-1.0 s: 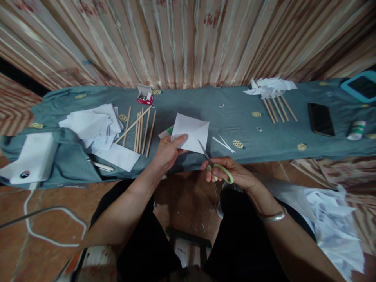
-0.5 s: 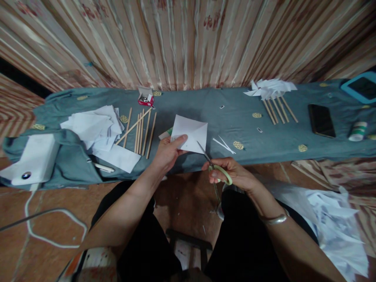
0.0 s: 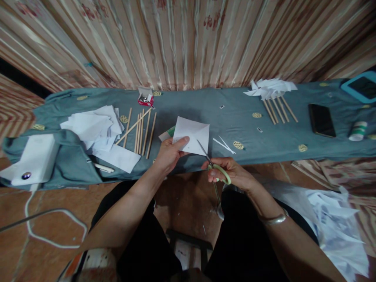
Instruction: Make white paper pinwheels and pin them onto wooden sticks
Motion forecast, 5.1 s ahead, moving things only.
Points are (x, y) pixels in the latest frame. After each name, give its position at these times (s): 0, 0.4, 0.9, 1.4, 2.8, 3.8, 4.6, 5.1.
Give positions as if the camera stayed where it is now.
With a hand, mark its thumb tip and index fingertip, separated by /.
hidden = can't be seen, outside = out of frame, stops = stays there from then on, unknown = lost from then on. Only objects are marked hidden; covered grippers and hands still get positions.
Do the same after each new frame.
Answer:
white paper square: (192, 136) (191, 136) (192, 136) (191, 136) (185, 131) (212, 158) (201, 138) (192, 140)
green-handled scissors: (211, 164) (211, 163) (210, 164) (210, 163) (221, 167) (229, 138) (227, 130) (217, 137)
left hand: (191, 138)/(189, 137) (190, 138)/(189, 138) (191, 138)/(189, 138) (191, 138)/(189, 137) (186, 135)/(184, 133) (201, 148)/(202, 154) (205, 148)/(201, 148) (194, 142)/(190, 141)
right hand: (206, 174)/(203, 171) (205, 173)/(203, 170) (205, 173)/(203, 171) (205, 173)/(203, 171) (220, 181)/(215, 178) (219, 150)/(219, 142) (212, 132)/(218, 129) (201, 148)/(206, 140)

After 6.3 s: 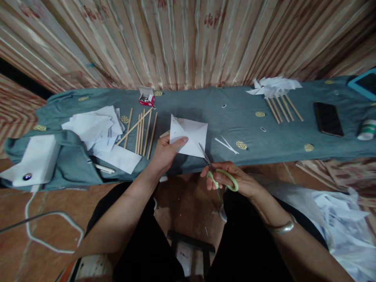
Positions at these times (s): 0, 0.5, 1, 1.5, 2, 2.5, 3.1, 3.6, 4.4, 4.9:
white paper square: (189, 136) (188, 137) (189, 138) (190, 139) (190, 140) (190, 140) (190, 139) (185, 134) (206, 158) (201, 140)
green-handled scissors: (213, 168) (211, 168) (211, 168) (210, 168) (210, 167) (210, 167) (209, 167) (227, 168) (234, 143) (229, 141)
left hand: (190, 139)/(187, 138) (190, 139)/(187, 137) (191, 140)/(188, 138) (192, 142)/(189, 139) (192, 142)/(189, 140) (192, 142)/(189, 140) (192, 142)/(189, 139) (187, 136)/(185, 134) (198, 148)/(201, 152) (188, 134)/(197, 137)
right hand: (212, 175)/(204, 179) (209, 179)/(205, 180) (207, 179)/(205, 179) (206, 178)/(205, 179) (207, 178)/(205, 179) (205, 179)/(206, 179) (204, 178)/(206, 179) (229, 180)/(218, 179) (220, 151)/(220, 145) (216, 142)/(219, 140)

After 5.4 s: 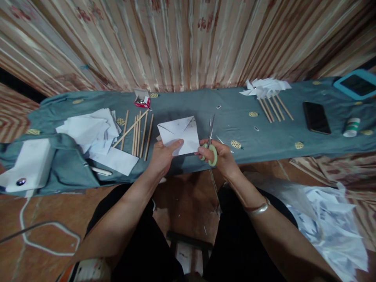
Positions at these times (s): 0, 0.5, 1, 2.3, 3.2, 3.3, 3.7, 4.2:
white paper square: (179, 136) (179, 139) (184, 140) (184, 142) (186, 144) stops
green-handled scissors: (210, 143) (207, 168) (208, 169) (207, 168) stops
left hand: (187, 141)/(182, 137) (184, 145)/(180, 139) (187, 147)/(183, 140) (187, 147)/(182, 142) (190, 151)/(185, 145) stops
right hand: (196, 148)/(200, 146) (202, 178)/(199, 177) (205, 179)/(202, 179) (205, 183)/(202, 179) (203, 182)/(201, 178) (203, 181)/(201, 178) stops

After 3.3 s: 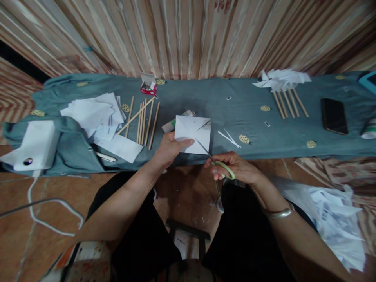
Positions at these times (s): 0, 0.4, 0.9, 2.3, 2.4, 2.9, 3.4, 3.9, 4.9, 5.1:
white paper square: (193, 135) (193, 135) (193, 135) (204, 129) (207, 131) (204, 133) stops
green-handled scissors: (213, 160) (213, 160) (213, 159) (247, 138) (244, 134) (238, 124) (236, 120) stops
green and white glue stick: (174, 123) (174, 123) (174, 123) (174, 123) (174, 123) (174, 123) (177, 124) (179, 124) (227, 121) (230, 124)
white glue stick cap: (164, 128) (164, 128) (164, 128) (164, 128) (164, 128) (164, 128) (166, 127) (167, 127) (178, 127) (175, 128)
left hand: (197, 141)/(191, 136) (197, 142)/(193, 136) (196, 142)/(192, 135) (210, 135)/(204, 130) (214, 137)/(208, 134) (203, 133)/(197, 116) (176, 129)/(174, 113) (175, 127)/(175, 122) (186, 131)/(183, 125) (182, 130)/(182, 124)
right hand: (208, 173)/(206, 170) (208, 172)/(208, 171) (206, 171)/(207, 171) (239, 144)/(246, 138) (241, 139)/(250, 131) (240, 129)/(240, 125) (230, 122)/(230, 118) (221, 120)/(218, 118) (231, 107)/(227, 119) (231, 114)/(228, 120)

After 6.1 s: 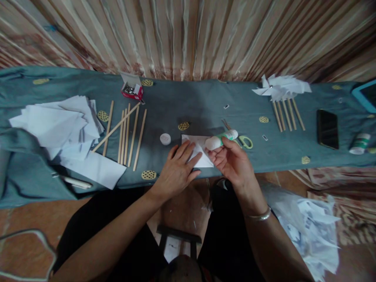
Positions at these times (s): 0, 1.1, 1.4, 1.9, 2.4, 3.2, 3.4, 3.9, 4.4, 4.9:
green and white glue stick: (222, 139) (213, 140) (211, 138) (207, 141) (207, 145) (215, 146) (216, 144) (213, 140) (208, 138) (208, 142)
right hand: (221, 136)/(218, 140) (199, 148)/(205, 145) (198, 148)/(204, 146) (197, 151)/(201, 149) (198, 154)/(201, 150) (201, 156)/(202, 149) (202, 154)/(203, 147) (199, 150)/(203, 146) (196, 150)/(200, 148) (196, 153)/(203, 151)

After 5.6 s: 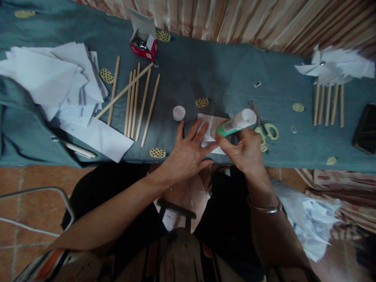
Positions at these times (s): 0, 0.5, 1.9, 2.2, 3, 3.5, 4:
green and white glue stick: (235, 124) (232, 123) (249, 132) (241, 130) (225, 133) (219, 136) (215, 134)
white glue stick cap: (179, 113) (179, 113) (198, 124) (204, 129) (200, 130) (210, 134) (207, 135)
left hand: (213, 162)/(219, 142) (213, 161)/(219, 142) (202, 128)/(197, 118) (209, 137)/(203, 124) (212, 140)/(209, 121) (226, 148)/(219, 127) (216, 146)/(218, 126)
right hand: (217, 134)/(222, 131) (213, 134)/(216, 130) (249, 134)/(251, 135) (245, 132)/(246, 129) (235, 133)/(229, 132) (227, 129)/(216, 127) (227, 120)/(208, 127)

